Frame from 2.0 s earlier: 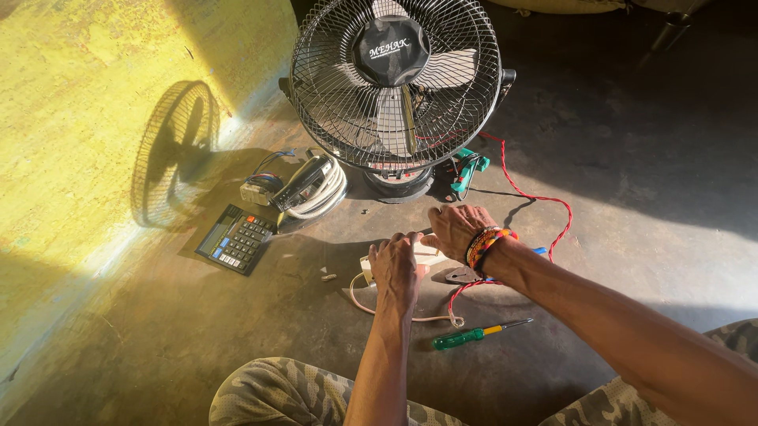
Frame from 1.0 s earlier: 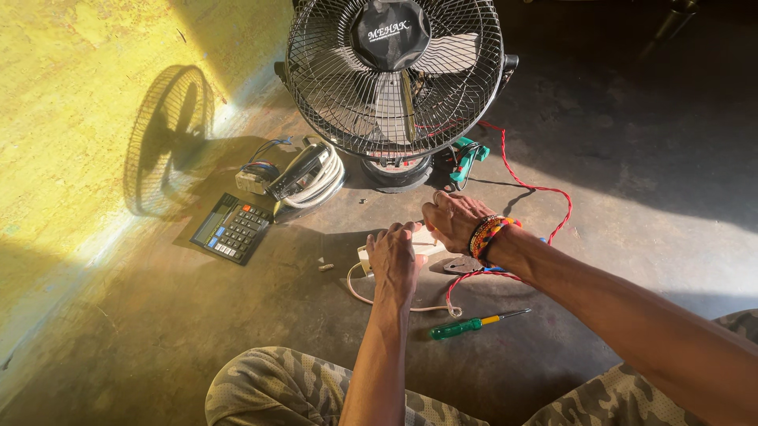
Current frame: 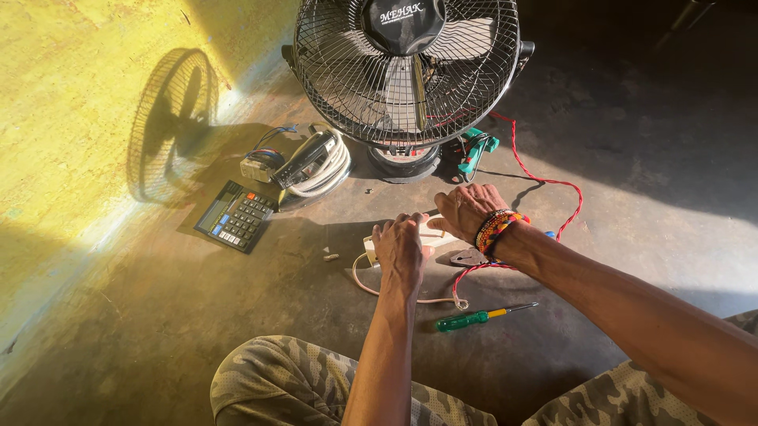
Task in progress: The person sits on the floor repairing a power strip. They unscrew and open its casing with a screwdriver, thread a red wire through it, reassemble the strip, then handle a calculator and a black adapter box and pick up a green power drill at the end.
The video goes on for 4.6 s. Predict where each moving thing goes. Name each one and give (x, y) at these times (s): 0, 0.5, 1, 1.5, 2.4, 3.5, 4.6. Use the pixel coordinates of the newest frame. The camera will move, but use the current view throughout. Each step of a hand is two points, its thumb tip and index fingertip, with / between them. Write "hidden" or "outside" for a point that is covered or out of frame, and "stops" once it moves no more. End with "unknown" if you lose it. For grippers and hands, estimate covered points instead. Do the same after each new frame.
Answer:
yellow-handled screwdriver: (446, 228) (446, 228) (445, 228) (447, 223) hidden hidden (449, 213)
left hand: (428, 250)/(423, 214) (430, 251)/(423, 214) (430, 250)/(423, 213) (430, 251)/(423, 213) (428, 249)/(423, 214) (429, 249)/(423, 213) (368, 194)/(369, 190)
right hand: (434, 225)/(453, 210) (443, 227)/(450, 206) (445, 232)/(442, 211) (446, 230)/(447, 206) (441, 231)/(437, 208) (445, 230)/(447, 212) (449, 217)/(466, 209)

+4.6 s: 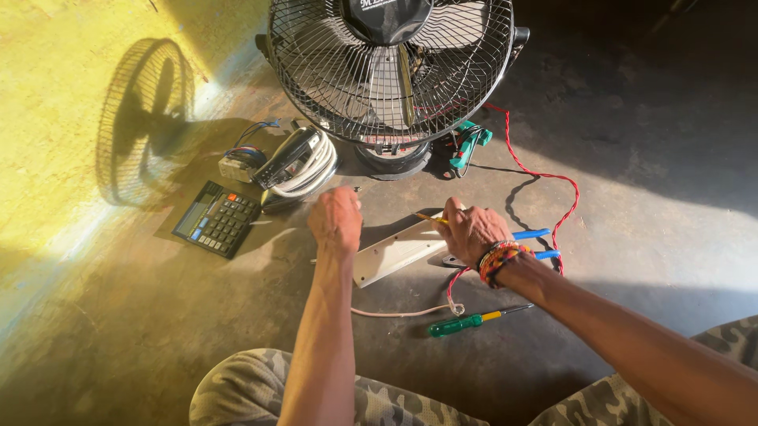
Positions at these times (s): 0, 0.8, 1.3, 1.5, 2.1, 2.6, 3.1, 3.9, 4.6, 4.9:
yellow-handled screwdriver: (438, 220) (478, 207) (505, 226) (506, 222) (475, 206) (466, 210) stops
left hand: (353, 202)/(354, 198) (413, 208)/(414, 207) (449, 208)/(447, 208) (448, 210)/(448, 209) (458, 252)/(446, 220) stops
right hand: (438, 225)/(456, 216) (474, 212)/(486, 206) (498, 228)/(511, 224) (497, 224)/(511, 221) (481, 209)/(474, 203) (449, 204)/(458, 206) (444, 209)/(465, 200) (444, 207)/(458, 195) (454, 207)/(470, 196) (452, 209)/(460, 188)

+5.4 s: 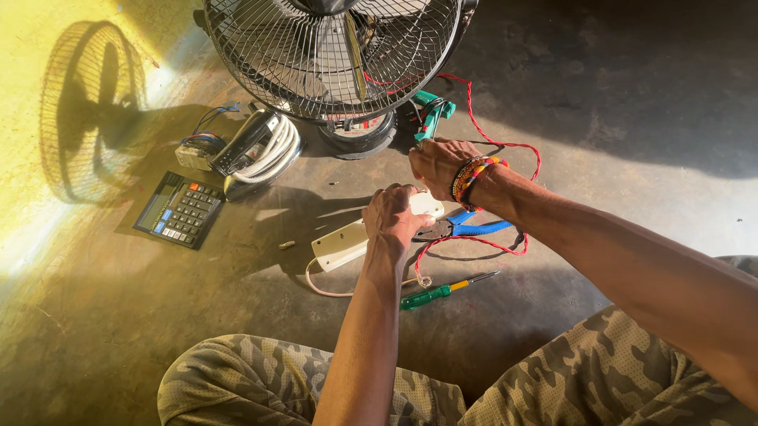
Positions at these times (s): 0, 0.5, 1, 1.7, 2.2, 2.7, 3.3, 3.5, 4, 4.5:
right hand: (423, 180)/(420, 171) (426, 182)/(433, 162) (426, 184)/(443, 174) (432, 169)/(452, 178) (430, 176)/(410, 167) (427, 191)/(425, 163) (433, 185)/(427, 172) (426, 181)/(440, 175) (424, 173)/(418, 167) (428, 181)/(430, 168)

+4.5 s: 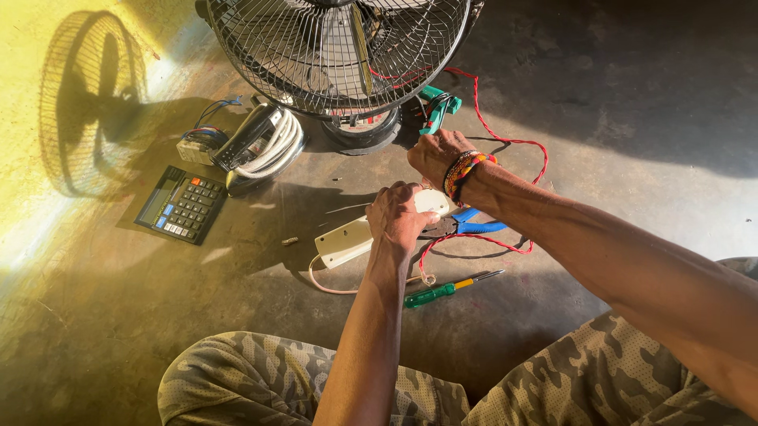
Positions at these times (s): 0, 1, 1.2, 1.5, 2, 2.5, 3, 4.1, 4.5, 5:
yellow-handled screwdriver: hidden (421, 194) (427, 193) (471, 183) (482, 195) (479, 187) (449, 193) (446, 196) (445, 197) hidden
left hand: (436, 217)/(424, 185) (340, 179)/(336, 174) (349, 180)/(351, 183) (422, 190)/(421, 195) (432, 200)/(432, 195) (428, 219)/(420, 190) (421, 219)/(417, 194) (423, 220)/(418, 198) (420, 212)/(420, 197) (414, 222)/(420, 186)
right hand: (432, 177)/(434, 164) (422, 194)/(434, 195) (422, 203)/(423, 192) (472, 177)/(482, 188) (480, 191)/(492, 203) (480, 197)/(477, 185) (459, 190)/(447, 189) (444, 192)/(440, 174) (451, 195)/(444, 176) (437, 201)/(447, 181)

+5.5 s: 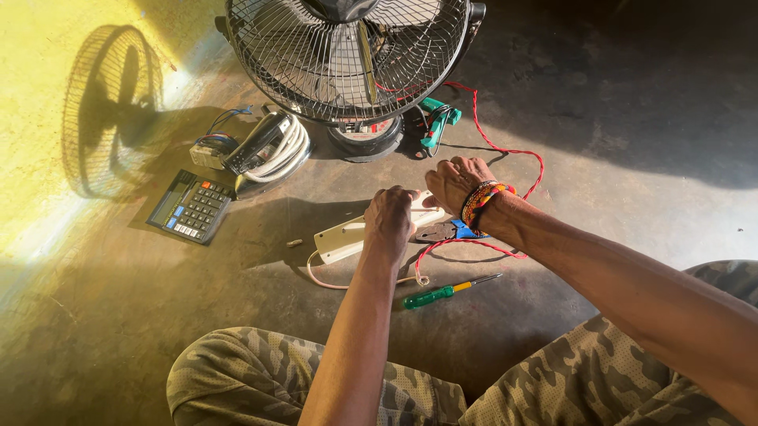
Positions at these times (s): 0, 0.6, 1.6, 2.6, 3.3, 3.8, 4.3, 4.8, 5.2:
right hand: (427, 208)/(442, 188) (435, 206)/(434, 186) (437, 204)/(436, 191) (429, 203)/(448, 191) (432, 208)/(447, 199) (436, 199)/(440, 193) (439, 202)/(444, 198) (436, 203)/(443, 199) (476, 190)/(487, 191)

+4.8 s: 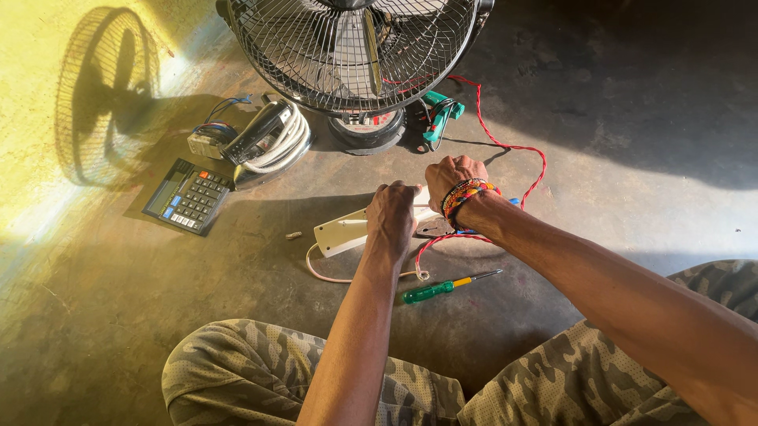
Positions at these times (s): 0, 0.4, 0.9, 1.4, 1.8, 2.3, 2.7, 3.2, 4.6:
white power strip: (379, 221) (380, 220) (384, 216) (403, 193) (407, 201) (410, 176) (402, 187) (389, 186) (355, 193)
yellow-handled screwdriver: hidden (481, 185) (480, 168) stops
red twisted wire: (544, 156) (544, 156) (556, 151) (582, 142) (618, 116) (618, 116) (618, 116) (618, 116) (627, 105)
white power cord: (346, 280) (346, 280) (346, 280) (450, 293) (498, 291) (497, 257) (548, 238) (549, 236) (490, 188)
left hand: (406, 216)/(420, 184) (407, 208)/(415, 191) (398, 217)/(404, 181) (394, 180)/(397, 186) (389, 195)/(393, 188) (445, 212)/(415, 198) (441, 205)/(430, 206) (440, 199)/(406, 195) (446, 203)/(441, 205)
right hand: (442, 198)/(449, 194) (483, 186)/(494, 187) (463, 238)/(475, 223) (494, 190)/(492, 179) (431, 238)/(422, 232) (445, 226)/(441, 188) (452, 216)/(446, 193) (446, 219)/(440, 197) (531, 188)/(521, 178)

